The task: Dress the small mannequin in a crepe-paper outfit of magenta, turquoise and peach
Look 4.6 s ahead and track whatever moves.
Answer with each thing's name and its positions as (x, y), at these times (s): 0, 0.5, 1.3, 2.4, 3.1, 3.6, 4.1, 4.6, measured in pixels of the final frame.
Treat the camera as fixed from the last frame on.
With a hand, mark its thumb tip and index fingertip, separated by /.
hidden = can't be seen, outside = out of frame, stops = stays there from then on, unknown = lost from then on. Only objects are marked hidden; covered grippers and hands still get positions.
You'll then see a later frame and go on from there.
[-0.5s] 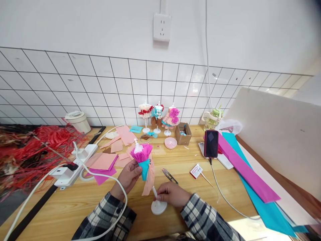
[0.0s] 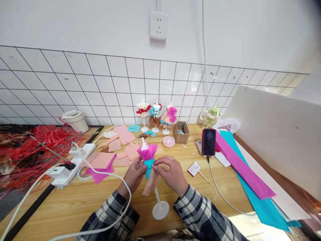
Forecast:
pleated peach crepe-paper skirt piece: (150, 182) (157, 184) (151, 182) (152, 185) (150, 183) (151, 181) stops
left hand: (147, 166)/(150, 155) (147, 164)/(150, 157) (151, 169)/(154, 160) (153, 170)/(157, 165) (153, 169)/(158, 164) (152, 167)/(156, 164) stops
right hand: (154, 167)/(154, 165) (160, 169)/(161, 169) (155, 167)/(156, 167) (159, 168)/(161, 167) (155, 178)/(157, 168) (162, 171)/(158, 167) (160, 166)/(160, 164) (159, 168)/(159, 167)

